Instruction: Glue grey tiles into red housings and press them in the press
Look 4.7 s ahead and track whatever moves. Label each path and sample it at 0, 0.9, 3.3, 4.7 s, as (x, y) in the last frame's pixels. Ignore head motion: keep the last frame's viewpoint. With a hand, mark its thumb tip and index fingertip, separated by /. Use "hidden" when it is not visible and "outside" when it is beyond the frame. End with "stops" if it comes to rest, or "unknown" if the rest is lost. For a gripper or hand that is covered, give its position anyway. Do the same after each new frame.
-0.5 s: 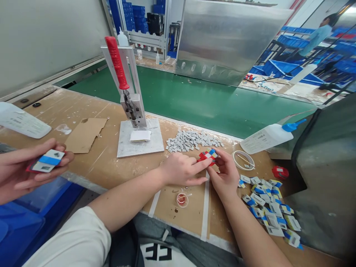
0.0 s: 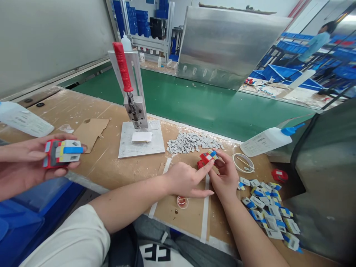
red housing with blue and white top: (207, 159) (218, 164) (273, 126) (273, 126)
red plastic housing: hidden hidden (204, 166) (201, 152)
left hand: (212, 193)/(211, 162) (204, 173)/(204, 158) (201, 170)/(201, 157) (204, 156)/(206, 144)
right hand: (207, 164)/(215, 152) (203, 169)/(203, 158) unknown

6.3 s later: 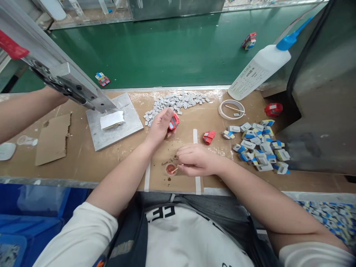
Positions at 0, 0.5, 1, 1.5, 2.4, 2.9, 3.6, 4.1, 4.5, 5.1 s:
red plastic housing: (174, 122) (175, 123) (177, 125) (180, 131) (176, 126) (163, 115) (175, 126) (177, 129) (177, 127) (178, 126)
thin glue applicator stick: (175, 170) (175, 167) (177, 170) (194, 131) (180, 164) (176, 169) stops
small grey tile: hidden hidden hidden hidden hidden (179, 111) (182, 125) (182, 127) (182, 124) (181, 128)
right hand: (176, 167)/(191, 169) (178, 163)/(189, 169) (180, 166)/(194, 170) (204, 128)/(211, 140) (185, 159)/(195, 165) (181, 113)/(184, 114) (186, 128)/(184, 129) (184, 128)/(183, 129) (186, 125)/(182, 127) (184, 127)/(188, 126)

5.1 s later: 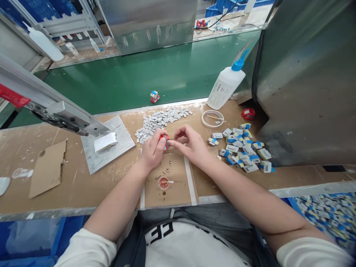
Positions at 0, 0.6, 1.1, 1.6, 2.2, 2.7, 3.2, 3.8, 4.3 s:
left hand: (164, 138)/(167, 138) (169, 148)/(170, 140) (168, 149)/(170, 141) (168, 149)/(171, 139) (168, 151)/(171, 142) stops
right hand: (169, 141)/(173, 140) (171, 148)/(175, 152) (172, 147)/(176, 153) (172, 147)/(174, 150) (171, 148)/(175, 152) (173, 149)/(176, 153) (173, 149)/(176, 152) stops

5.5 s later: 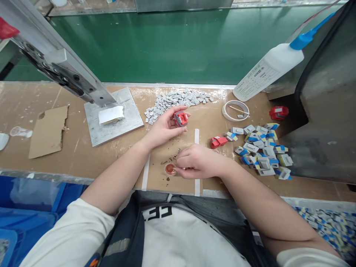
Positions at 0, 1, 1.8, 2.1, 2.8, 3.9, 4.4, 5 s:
red plastic housing: (181, 119) (185, 128) stops
thin glue applicator stick: (174, 171) (197, 126) (179, 164) (174, 167) (173, 167) (197, 126) (196, 128) (195, 130)
small grey tile: (177, 119) (182, 128) stops
left hand: (188, 130)/(187, 110) (188, 139)/(191, 123) (188, 138)/(190, 122) (186, 139)/(189, 122) (185, 139)/(190, 123) stops
right hand: (175, 168)/(191, 172) (199, 123)/(211, 133) (181, 157)/(201, 161) (174, 166)/(189, 169) (173, 166)/(190, 170) (201, 122)/(216, 132) (200, 124)/(216, 133) (196, 125)/(212, 135)

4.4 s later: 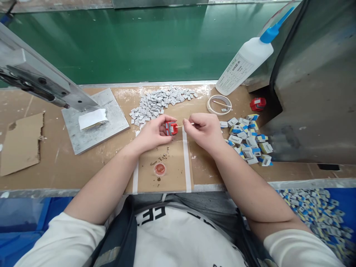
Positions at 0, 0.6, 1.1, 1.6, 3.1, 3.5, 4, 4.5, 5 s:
red plastic housing: (171, 128) (171, 128) (169, 121) (166, 117) (158, 129) (159, 128) (177, 148) (155, 227) (109, 183)
thin glue applicator stick: (180, 126) (180, 128) (164, 168) stops
small grey tile: (167, 128) (167, 128) (165, 121) (163, 117) (159, 128) hidden hidden hidden hidden
white, blue and yellow block: (217, 131) (217, 131) (217, 131) (216, 129) (169, 126) (168, 123) (182, 133) (152, 204) (105, 175)
left hand: (174, 140)/(176, 123) (174, 139)/(177, 124) (174, 131)/(171, 115) (174, 128)/(170, 110) (159, 113)/(161, 133) (160, 112)/(165, 127) (173, 161)/(173, 118) (157, 254)/(138, 214) (98, 203)/(108, 184)
right hand: (184, 121)/(200, 130) (180, 123)/(196, 131) (160, 170)/(175, 169) (215, 130)/(216, 127) (165, 134)/(163, 122) (166, 131)/(160, 117) (169, 154)/(171, 112) (154, 243)/(161, 201) (104, 203)/(131, 181)

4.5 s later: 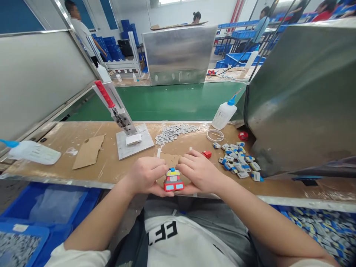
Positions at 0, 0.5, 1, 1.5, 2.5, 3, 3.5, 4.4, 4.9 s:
red plastic housing: (174, 184) (152, 164) (131, 139) (133, 138) (134, 137) (138, 136) (135, 136) (133, 138) (131, 136)
white, blue and yellow block: (173, 172) (148, 159) hidden hidden hidden hidden hidden hidden hidden
red press lever handle: (105, 94) (105, 94) (105, 94) (105, 94) (110, 140) (123, 143) (132, 137) (128, 137) (128, 137)
left hand: (175, 194)/(165, 177) (148, 167)/(145, 170) (133, 142)/(132, 140) (133, 141)/(131, 136) (135, 140)/(134, 135) (136, 141)/(135, 135) (136, 141)/(135, 136) (127, 146)/(131, 136) (121, 138)/(122, 133)
right hand: (173, 189)/(177, 175) (149, 171)/(160, 167) (129, 134)/(138, 144) (101, 85)/(102, 81) (104, 144)/(123, 147) (120, 137)/(127, 133) (128, 140)/(137, 139) (150, 158)/(163, 159) (202, 178)/(207, 183)

